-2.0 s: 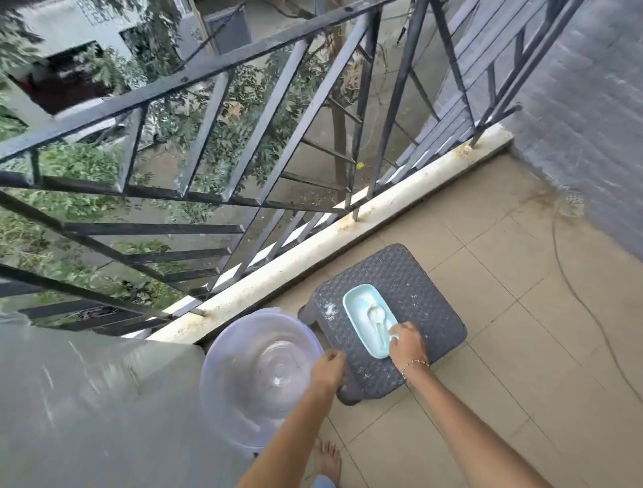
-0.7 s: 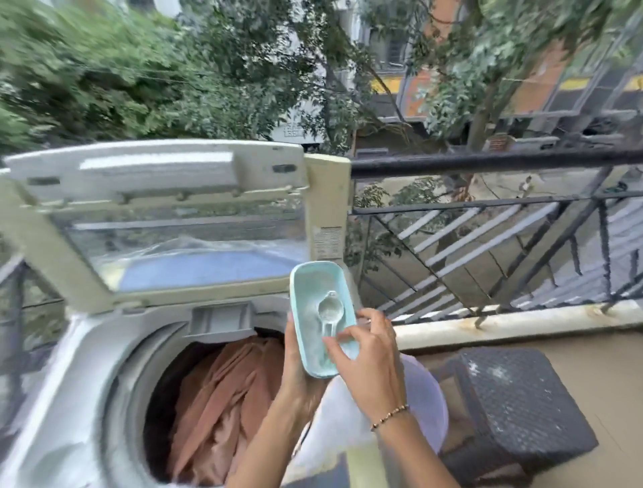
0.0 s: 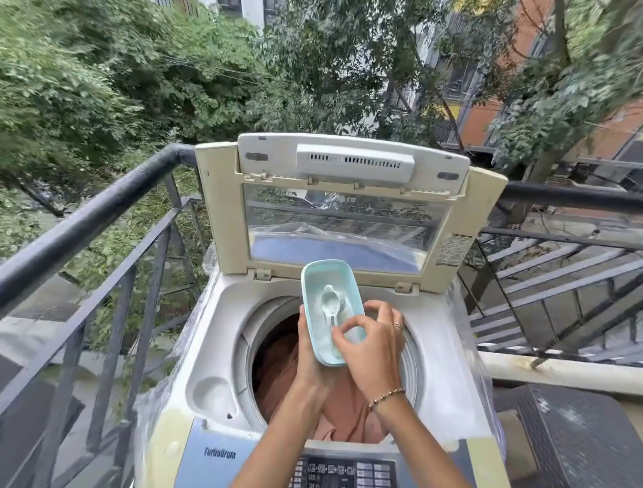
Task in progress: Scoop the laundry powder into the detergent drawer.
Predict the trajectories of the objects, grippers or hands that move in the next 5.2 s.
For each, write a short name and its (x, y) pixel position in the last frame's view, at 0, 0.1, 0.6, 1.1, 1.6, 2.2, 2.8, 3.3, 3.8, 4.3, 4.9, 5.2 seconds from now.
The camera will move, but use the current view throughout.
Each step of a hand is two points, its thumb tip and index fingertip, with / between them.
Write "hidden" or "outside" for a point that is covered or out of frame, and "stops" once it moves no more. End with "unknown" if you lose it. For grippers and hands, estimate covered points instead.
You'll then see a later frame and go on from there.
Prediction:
light blue detergent powder tub: (333, 310) (329, 304) (323, 288) (317, 282) (305, 274) (309, 285) (290, 301) (282, 310) (287, 311) (290, 306) (291, 296) (292, 297)
small pale plastic scoop: (331, 306) (331, 300) (324, 276) (325, 277) (311, 283) (307, 307) (308, 304) (332, 289) (334, 291) (323, 280) (300, 294) (299, 304)
left hand: (313, 308)/(357, 312) (312, 301)/(354, 305) (313, 279)/(345, 282) (296, 273)/(331, 279) (287, 261)/(314, 266) (299, 260)/(315, 282) (270, 294)/(301, 297) (263, 306)/(293, 308) (266, 303)/(296, 307) (274, 300)/(303, 305) (283, 288)/(307, 296) (278, 283)/(299, 293)
right hand: (334, 328)/(341, 335) (337, 323)/(342, 329) (339, 292)/(341, 293) (348, 295)/(344, 290) (339, 298)/(332, 294) (321, 305)/(323, 304) (321, 309)/(324, 310) (344, 290)/(345, 293) (351, 304)/(348, 303) (337, 286)/(340, 288) (313, 301)/(315, 299) (314, 311)/(318, 309)

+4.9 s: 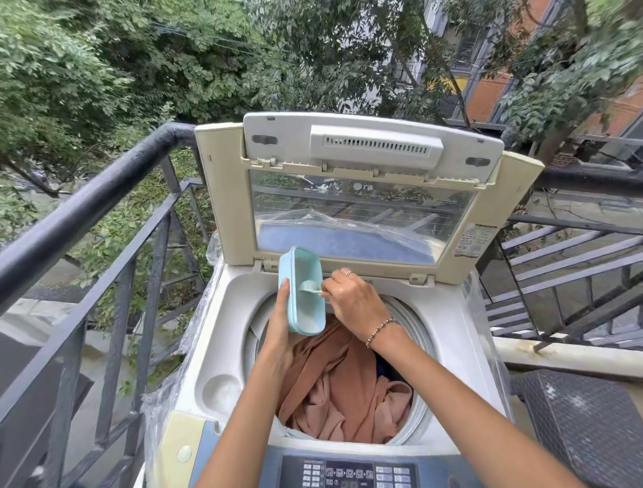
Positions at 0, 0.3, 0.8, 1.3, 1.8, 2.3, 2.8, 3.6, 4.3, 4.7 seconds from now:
light blue detergent powder tub: (302, 291) (303, 292) (298, 292) (298, 296) (301, 304) (303, 308) (317, 312) (376, 325) (571, 359) (636, 406)
small pale plastic scoop: (311, 289) (311, 300) (304, 318) (304, 310) (347, 283) (346, 281) (324, 287) (381, 322) (576, 357) (641, 405)
left hand: (294, 282)/(319, 291) (289, 277)/(310, 286) (282, 275)/(304, 289) (280, 284)/(311, 295) (281, 292)/(310, 299) (284, 297)/(311, 304) (303, 303)/(331, 312) (356, 317)/(390, 330) (559, 356)/(557, 359) (642, 412)/(638, 401)
right hand: (326, 296)/(328, 294) (327, 307)/(331, 305) (321, 312)/(320, 309) (322, 316)/(326, 315) (361, 285)/(363, 288) (357, 289)/(359, 293) (331, 294)/(336, 297) (402, 327)/(402, 324) (610, 369)/(609, 368) outside

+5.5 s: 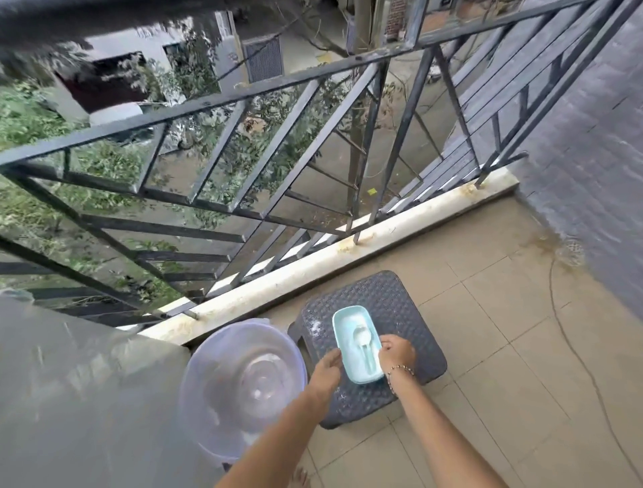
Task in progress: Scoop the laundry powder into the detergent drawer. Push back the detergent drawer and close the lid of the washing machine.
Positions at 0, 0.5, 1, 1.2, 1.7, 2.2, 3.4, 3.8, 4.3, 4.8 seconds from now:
left hand: (336, 378)/(348, 357) (337, 380)/(343, 363) (170, 404)/(176, 388) outside outside outside outside outside unknown
right hand: (388, 350)/(376, 343) (366, 347)/(370, 346) (241, 341)/(262, 315) (96, 381)/(121, 337) outside outside outside outside unknown

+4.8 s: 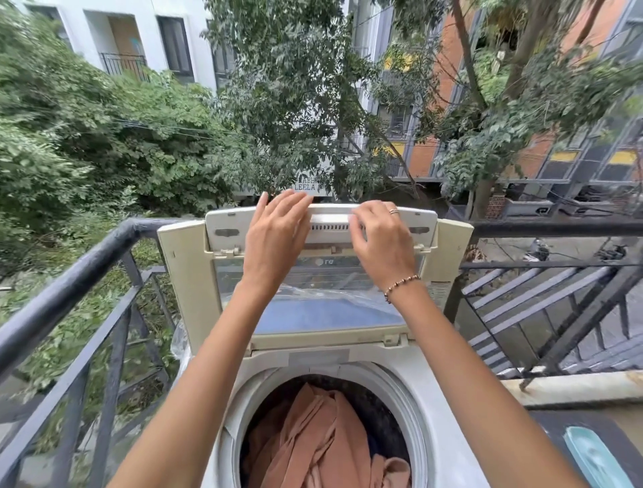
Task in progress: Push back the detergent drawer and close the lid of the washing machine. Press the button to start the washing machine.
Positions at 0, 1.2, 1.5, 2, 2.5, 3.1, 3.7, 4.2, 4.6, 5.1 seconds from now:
blue and cream washing machine lid with window: (318, 274) (321, 304) (324, 339) (328, 408) (327, 420) (327, 427) (329, 424) (328, 431) stops
left hand: (308, 213)/(307, 196) (314, 267)/(297, 268) (327, 366)/(315, 351) outside outside outside outside outside outside outside
right hand: (354, 216)/(355, 217) (375, 272)/(372, 266) (388, 366)/(375, 351) outside outside outside outside outside outside outside

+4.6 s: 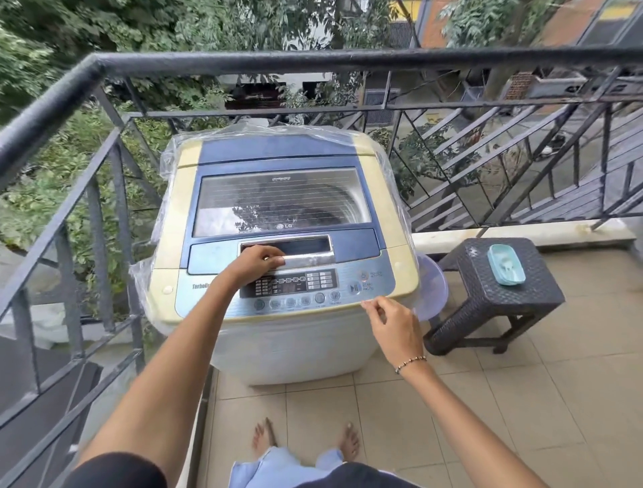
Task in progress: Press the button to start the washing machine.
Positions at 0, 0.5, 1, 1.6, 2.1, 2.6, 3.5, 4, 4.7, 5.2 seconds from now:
left hand: (284, 260)/(284, 259) (284, 260)/(284, 262) (303, 263)/(301, 259) (301, 262)/(300, 263) (301, 262)/(299, 263) (301, 261)/(300, 262) (285, 261)/(272, 264) stops
right hand: (367, 305)/(373, 317) (356, 327)/(367, 332) (372, 290)/(370, 274) (394, 299)/(370, 274) (380, 292)/(366, 276) (384, 303)/(367, 276) (313, 312)/(299, 296) (282, 317)/(274, 303) (280, 322)/(276, 304) (291, 332)/(288, 307)

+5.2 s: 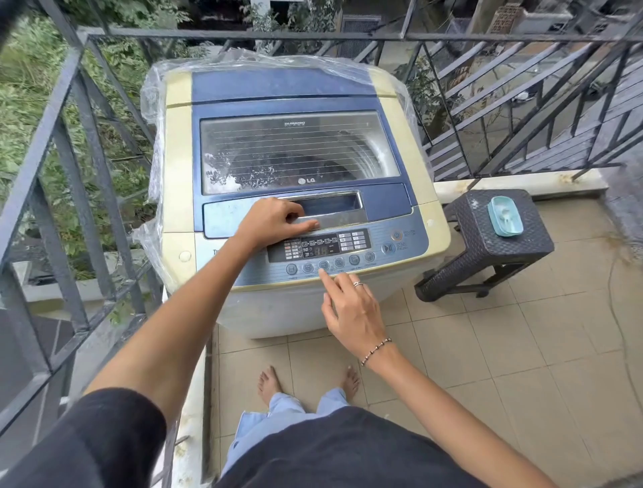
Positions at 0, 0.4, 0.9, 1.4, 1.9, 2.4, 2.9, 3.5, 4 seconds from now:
right hand: (329, 297)/(323, 271) (385, 281)/(384, 260) (399, 262)/(393, 245) (398, 259)/(390, 247) (396, 262)/(389, 249) (394, 272)/(389, 248) (391, 273)/(390, 247) (385, 268)/(384, 252) (359, 250)/(356, 239)

